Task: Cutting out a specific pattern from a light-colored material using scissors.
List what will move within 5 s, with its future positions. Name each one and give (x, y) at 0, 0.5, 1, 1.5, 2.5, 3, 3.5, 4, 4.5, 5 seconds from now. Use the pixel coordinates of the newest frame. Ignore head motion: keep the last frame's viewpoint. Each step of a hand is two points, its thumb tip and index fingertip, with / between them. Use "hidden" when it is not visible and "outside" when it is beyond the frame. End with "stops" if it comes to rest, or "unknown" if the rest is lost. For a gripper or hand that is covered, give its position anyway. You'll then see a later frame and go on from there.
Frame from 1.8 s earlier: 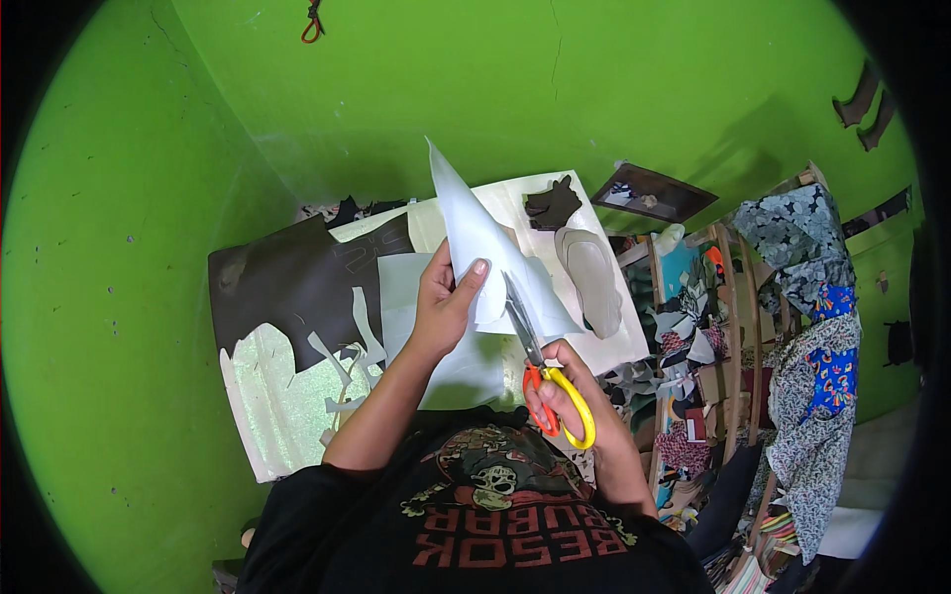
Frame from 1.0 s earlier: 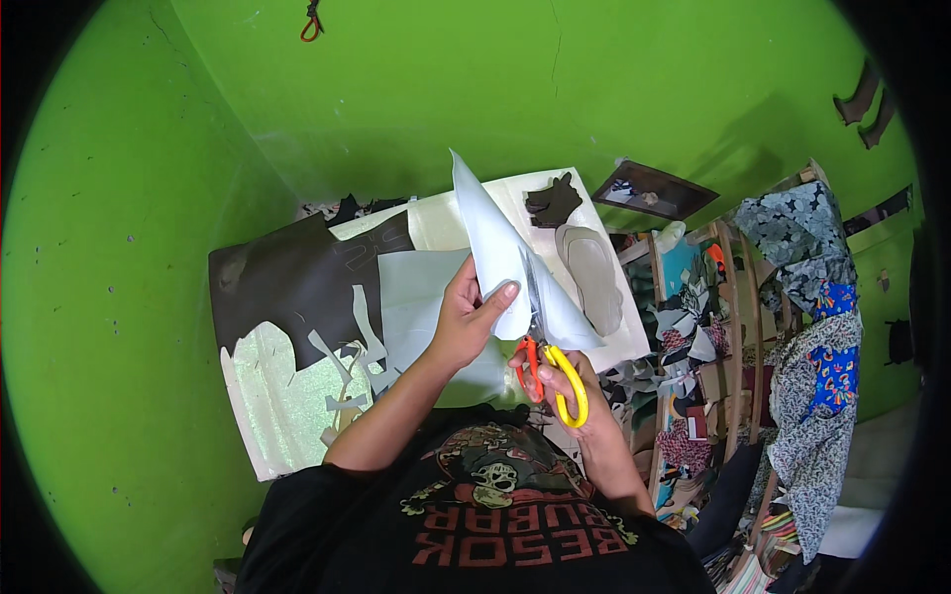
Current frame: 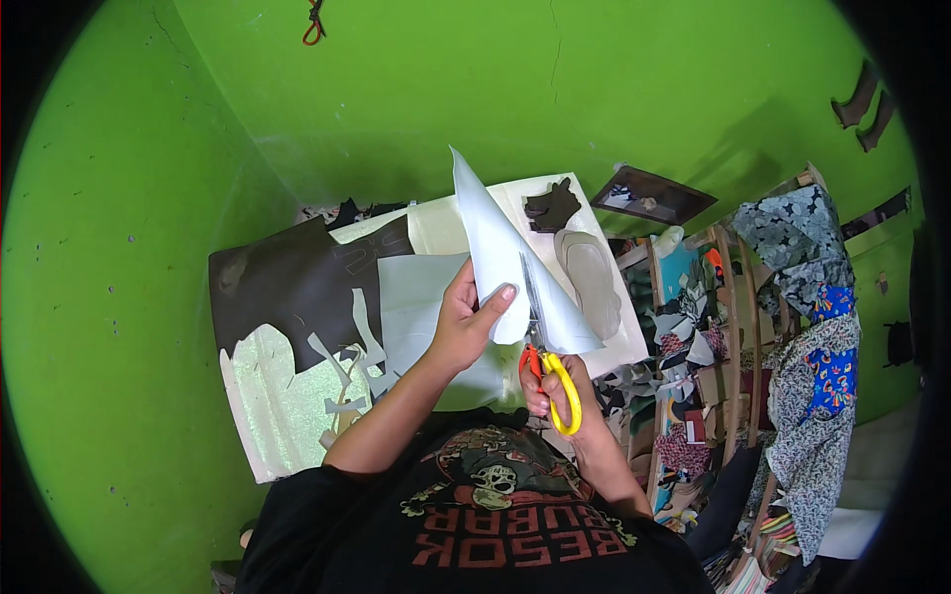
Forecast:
light gray sheet of material: (508, 257) (508, 258) (505, 259) (494, 261) (489, 251) (485, 252) (483, 255) (482, 257) (452, 235) (452, 250)
scissors with red and yellow handles: (535, 339) (536, 341) (534, 343) (529, 350) (533, 354) (535, 354) (533, 355) (532, 358) (516, 383) (587, 370)
left hand: (513, 289)/(509, 258) (515, 290)/(504, 252) (513, 288)/(503, 254) (485, 265)/(486, 242) (495, 280)/(495, 262) (493, 285)/(498, 268) (491, 286)/(493, 266) (490, 284)/(494, 266) (437, 243)/(457, 235) (427, 236)/(455, 237)
right hand: (539, 376)/(533, 376) (536, 369)/(533, 381) (526, 380)/(529, 356) (522, 385)/(525, 354) (526, 379)/(523, 374) (535, 375)/(534, 385) (530, 377)/(531, 387) (530, 380)/(527, 389) (522, 403)/(526, 395) (612, 417)/(582, 385)

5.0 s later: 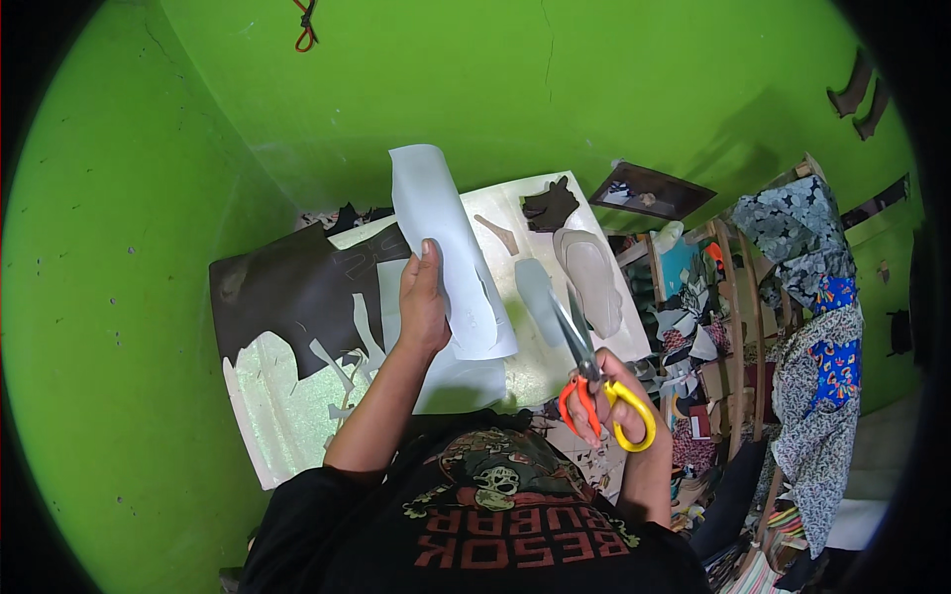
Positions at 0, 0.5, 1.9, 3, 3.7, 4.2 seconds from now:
light gray sheet of material: (450, 252) (471, 260) (503, 263) (515, 214) (536, 236) (508, 227)
scissors with red and yellow handles: (588, 370) (549, 362) (548, 350) (562, 315) (588, 301) (561, 309)
left hand: (425, 240)/(453, 240) (448, 250)/(474, 248) (521, 321)/(522, 296) (480, 269)/(505, 243) (508, 249)/(533, 230) (467, 253)/(494, 233)
right hand: (614, 417)/(583, 385) (565, 386)/(560, 378) (540, 374)/(548, 350) (597, 323)/(543, 319) (590, 334)/(574, 313) (567, 326)/(553, 316)

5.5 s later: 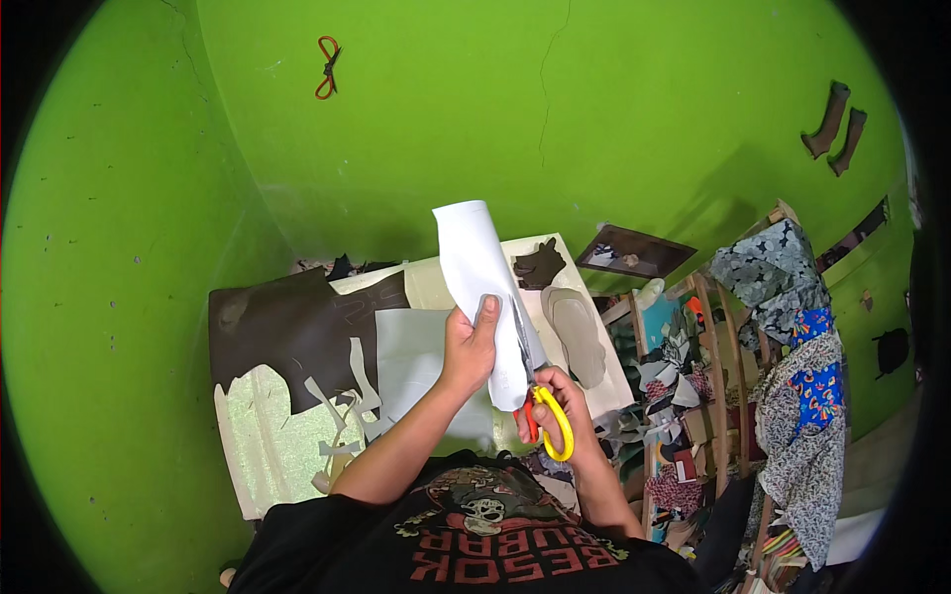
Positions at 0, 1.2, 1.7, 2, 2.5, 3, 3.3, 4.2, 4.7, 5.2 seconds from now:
light gray sheet of material: (487, 288) (512, 304) (512, 303) (512, 308) (510, 307) (513, 306) (513, 308) (526, 314) (516, 312) (453, 287)
scissors with red and yellow handles: (532, 382) (536, 396) (532, 394) (532, 392) (531, 393) (535, 395) (535, 397) (539, 399) (539, 399) (501, 364)
left hand: (490, 297)/(504, 304) (459, 321)/(501, 306) (497, 356)/(504, 319) (496, 368)/(504, 318) (493, 372)/(508, 322) (496, 375)/(511, 323) (497, 376)/(513, 325) (506, 384)/(526, 336) (494, 340)/(525, 327) (431, 315)/(449, 301)
right hand: (527, 408)/(529, 384) (533, 426)/(521, 399) (517, 426)/(520, 397) (521, 423)/(521, 396) (523, 421)/(520, 397) (531, 422)/(523, 400) (527, 423)/(524, 397) (522, 424)/(527, 396) (531, 421)/(519, 391) (494, 399)/(488, 371)

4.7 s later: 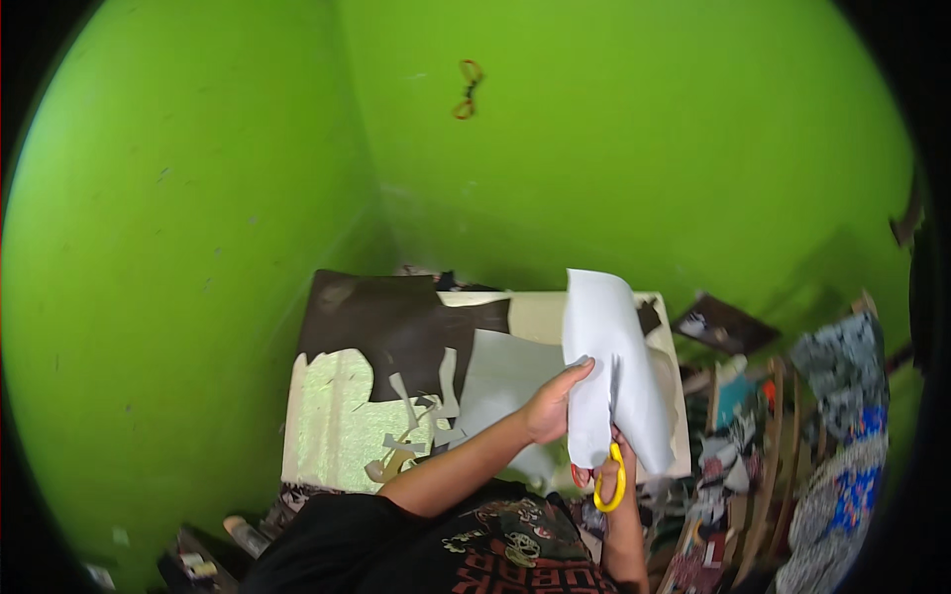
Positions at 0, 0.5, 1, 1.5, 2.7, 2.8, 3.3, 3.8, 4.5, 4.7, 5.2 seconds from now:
light gray sheet of material: (612, 353) (563, 319) (560, 324) (565, 316) (582, 309) (570, 302) (577, 304) (578, 306) (586, 303) (582, 307) (598, 312)
scissors with red and yellow handles: (612, 438) (586, 399) (595, 393) (598, 382) (612, 392) (610, 399) (626, 402) (620, 398) (623, 391) (620, 388) (620, 382)
left hand: (588, 375)/(616, 369) (538, 339)/(555, 331) (543, 355)/(548, 336) (538, 327)/(557, 316) (558, 302)/(570, 298) (551, 300)/(565, 294) (544, 298)/(569, 291) (542, 301)/(567, 290) (578, 313)/(589, 311) (587, 323)/(586, 312) (580, 324)/(595, 322)
right hand: (601, 455)/(595, 428) (571, 430)/(572, 404) (614, 426)/(575, 390) (604, 416)/(578, 378) (608, 407)/(604, 400) (608, 416)/(607, 408) (636, 425)/(627, 410) (622, 419)/(623, 407) (618, 415)/(625, 400) (616, 412)/(620, 399) (621, 403)/(615, 395)

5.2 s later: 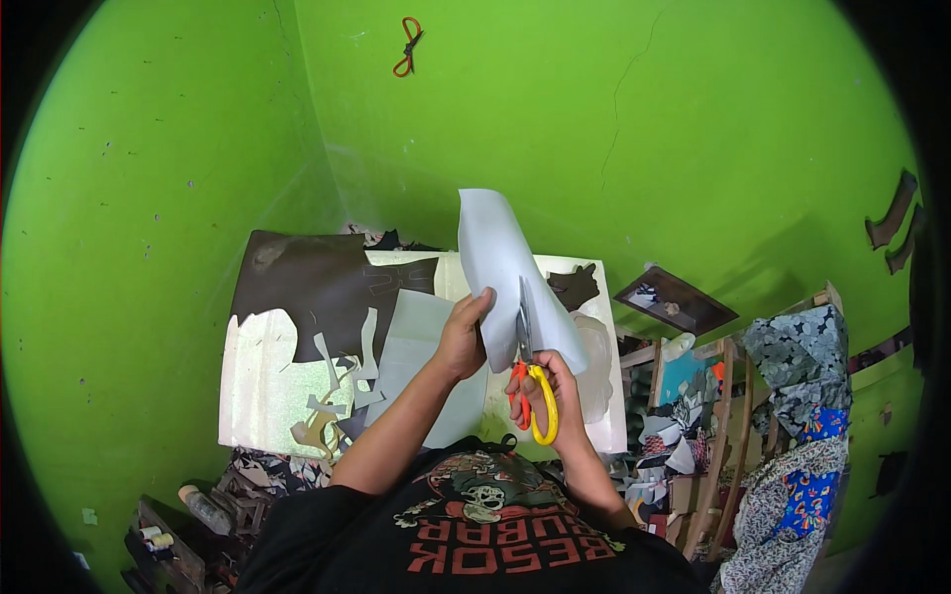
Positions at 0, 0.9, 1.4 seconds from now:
light gray sheet of material: (508, 276) (530, 294) (528, 288)
left hand: (486, 288)/(507, 287) (513, 333)/(507, 304) (513, 332)/(506, 301)

